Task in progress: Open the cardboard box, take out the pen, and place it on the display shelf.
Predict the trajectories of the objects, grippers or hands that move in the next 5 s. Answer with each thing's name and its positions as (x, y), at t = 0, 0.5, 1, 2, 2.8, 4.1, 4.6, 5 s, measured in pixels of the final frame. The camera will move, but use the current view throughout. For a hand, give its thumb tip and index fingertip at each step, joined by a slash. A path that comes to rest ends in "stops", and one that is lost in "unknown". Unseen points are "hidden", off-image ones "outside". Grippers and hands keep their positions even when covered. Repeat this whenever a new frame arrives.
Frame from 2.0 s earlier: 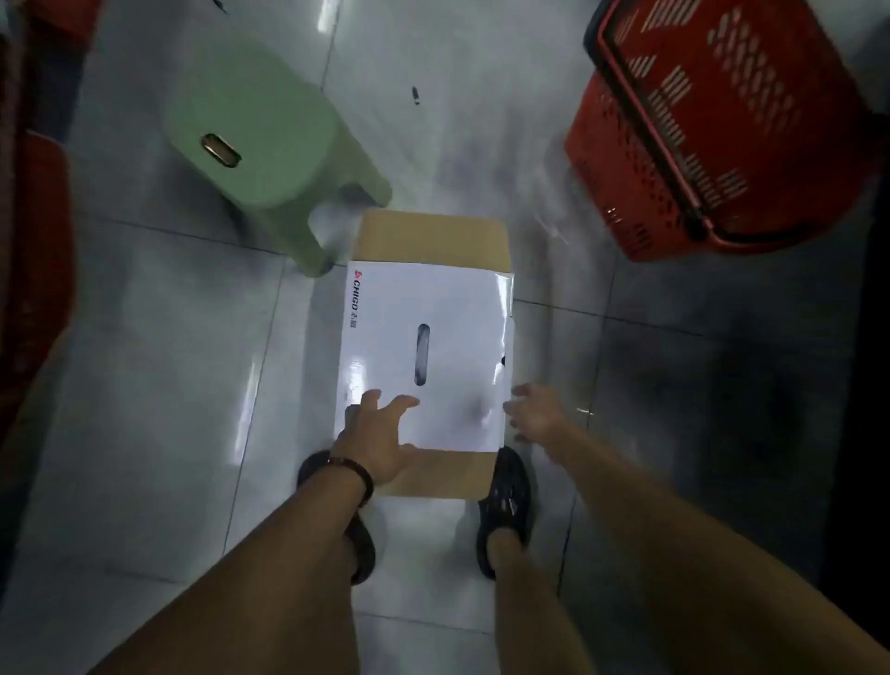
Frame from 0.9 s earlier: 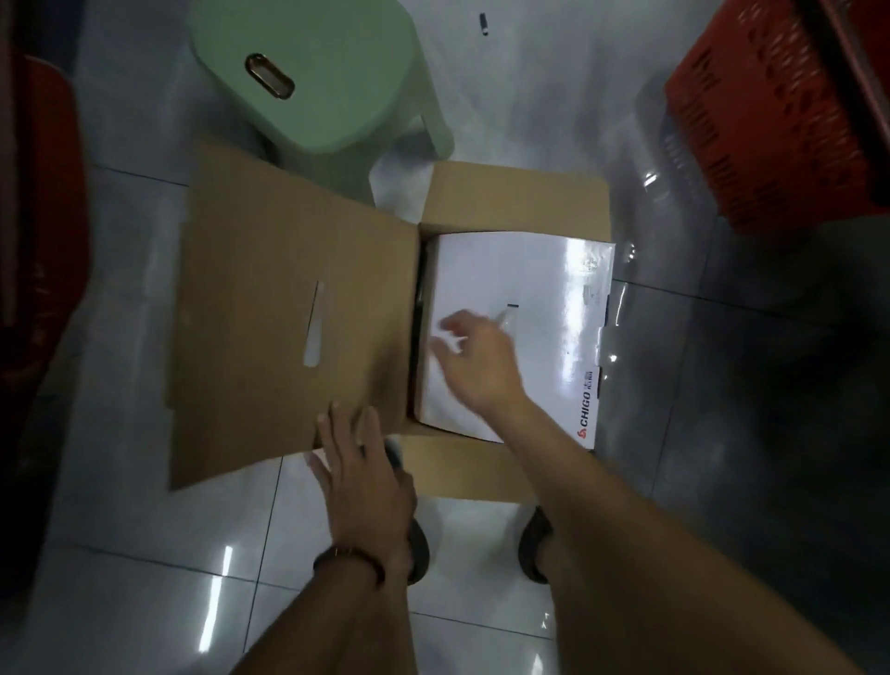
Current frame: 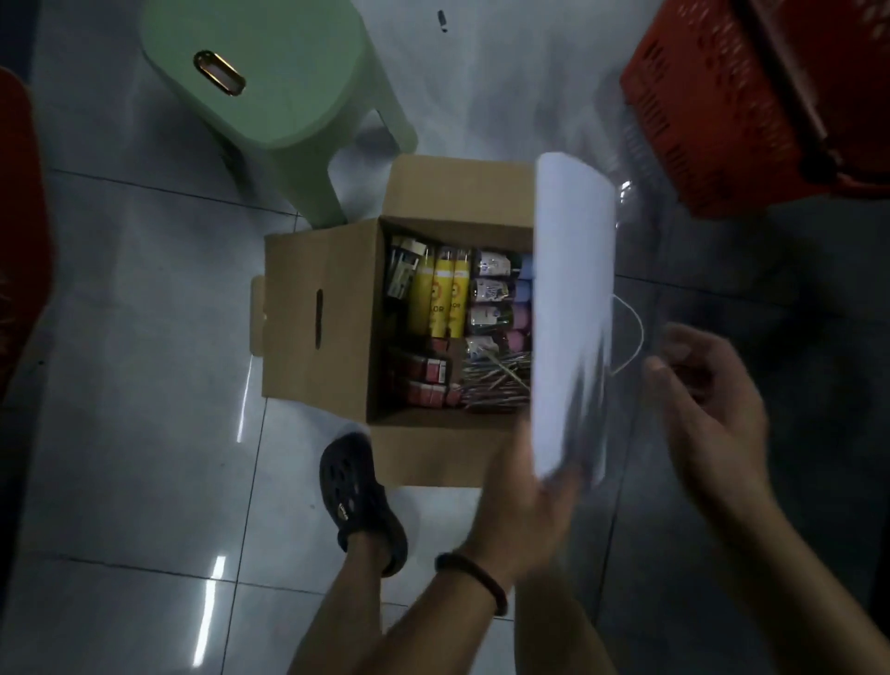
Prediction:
left hand: (598, 455)/(574, 409) (548, 459)/(546, 444) (496, 395)/(505, 366) (483, 383)/(489, 372) unknown
right hand: (649, 362)/(662, 334) (653, 413)/(656, 387) (572, 380)/(572, 377) (571, 386)/(569, 387) unknown

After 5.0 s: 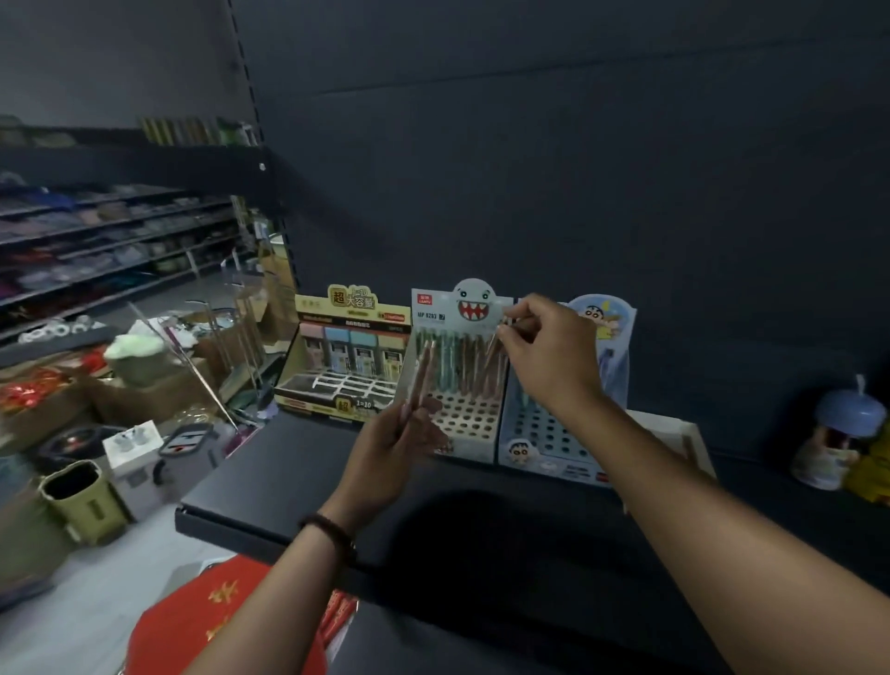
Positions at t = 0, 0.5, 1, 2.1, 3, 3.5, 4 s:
bunch of pink pens: (417, 390) (407, 378) (403, 377) (390, 380) (400, 373) (404, 371) hidden
pink pen: (488, 358) (462, 358) (461, 357) hidden hidden hidden hidden
pink pen: hidden hidden hidden (436, 365) (479, 369) hidden hidden
pink pen: hidden hidden hidden hidden hidden (426, 376) (468, 359)
left hand: (419, 408)/(437, 412) (415, 402)/(436, 401) (412, 398)/(431, 386) (408, 393)/(437, 378) (408, 398)/(422, 384) (414, 399)/(425, 389) (385, 389)/(386, 414)
right hand: (505, 326)/(508, 323) (470, 332)/(471, 324) (467, 331)/(467, 320) (440, 340)/(446, 314) (483, 351)/(487, 352) (426, 351)/(429, 339) (472, 325)/(481, 320)

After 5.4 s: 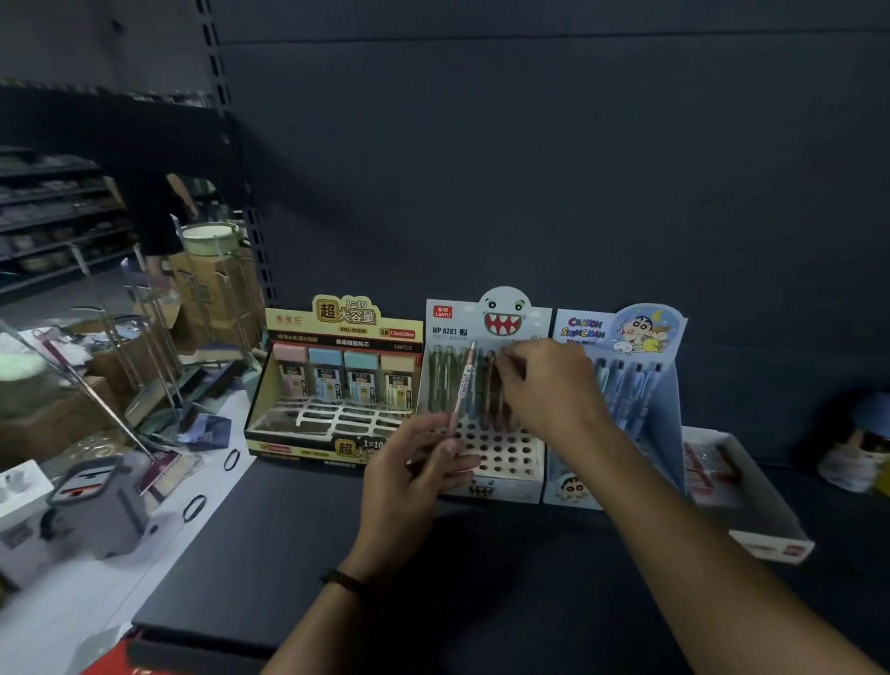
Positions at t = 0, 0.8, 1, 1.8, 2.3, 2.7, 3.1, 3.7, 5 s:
pink pen: (460, 397) (505, 385) (493, 391) hidden hidden hidden hidden hidden hidden
left hand: (448, 445)/(451, 425) (484, 478)/(490, 459) (468, 482)/(486, 469) (661, 631)/(677, 627) unknown
right hand: (504, 352)/(503, 368) (508, 354)/(514, 343) (494, 365)/(500, 357) (739, 620)/(750, 614) unknown

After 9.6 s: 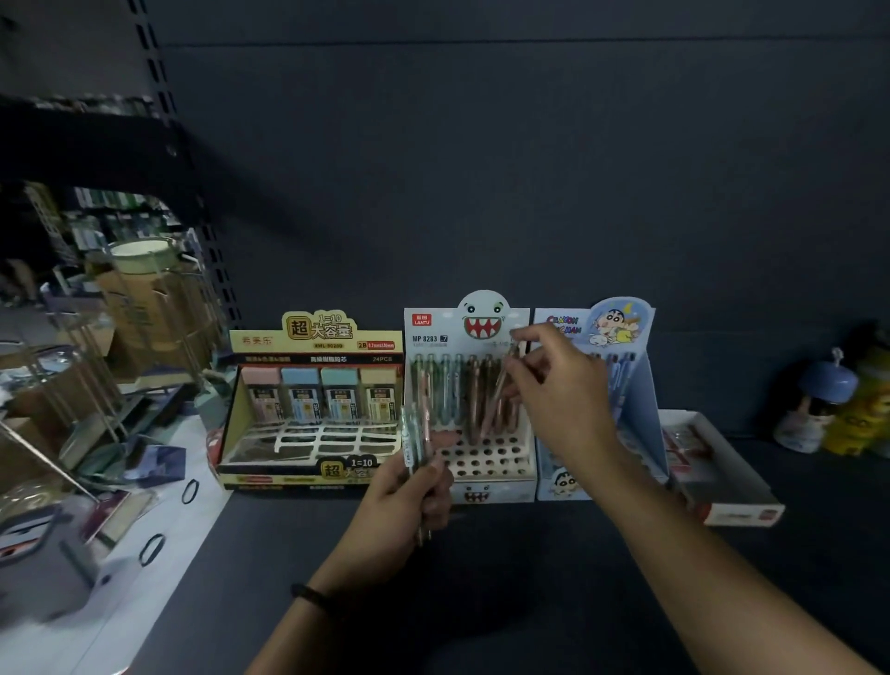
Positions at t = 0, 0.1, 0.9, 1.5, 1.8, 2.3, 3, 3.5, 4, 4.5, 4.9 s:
pink pen: hidden hidden (439, 404) (455, 411) (504, 379) (504, 397) hidden hidden hidden hidden hidden
green pen: hidden hidden hidden hidden hidden hidden (439, 403) (458, 389) (441, 393) hidden hidden
green pen: hidden hidden hidden hidden hidden hidden (417, 420) (361, 399) (387, 392) (405, 397) (418, 399)
left hand: (437, 460)/(458, 447) (441, 472)/(461, 445) (435, 452)/(446, 439) (445, 460)/(455, 446) (430, 445)/(451, 427) (426, 452)/(437, 426) (433, 450)/(448, 441) (365, 432)/(382, 425) (379, 432)/(379, 399) (392, 437)/(399, 407) (416, 446)/(414, 412)
right hand: (507, 356)/(509, 336) (504, 361)/(508, 342) (485, 369)/(483, 358) (454, 386)/(458, 369) (519, 353)/(523, 318) (507, 376)/(503, 339) (443, 364)/(447, 334) (469, 345)/(469, 323) (443, 363)/(438, 360) (408, 367)/(407, 341) (419, 380)/(415, 349)

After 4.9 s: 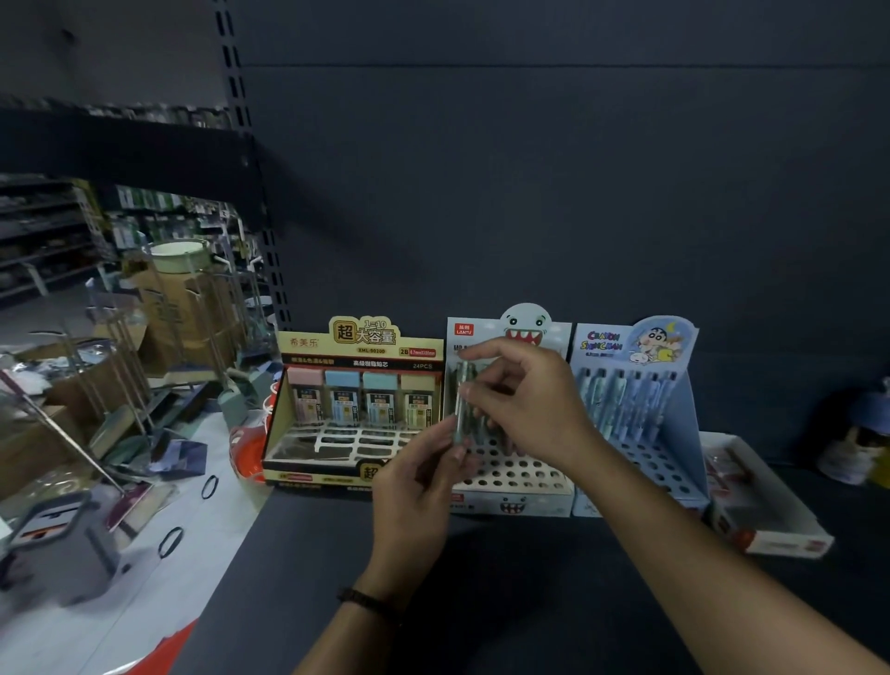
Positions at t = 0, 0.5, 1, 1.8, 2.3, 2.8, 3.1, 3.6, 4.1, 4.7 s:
green pen: (462, 406) (491, 398) (490, 402) hidden hidden hidden hidden hidden hidden hidden
left hand: (457, 452)/(457, 419) (497, 490)/(510, 481) (500, 490)/(510, 491) (514, 515)/(528, 511) outside unknown
right hand: (465, 388)/(462, 357) (499, 358)/(498, 352) (499, 364)/(495, 355) (553, 433)/(554, 430) unknown

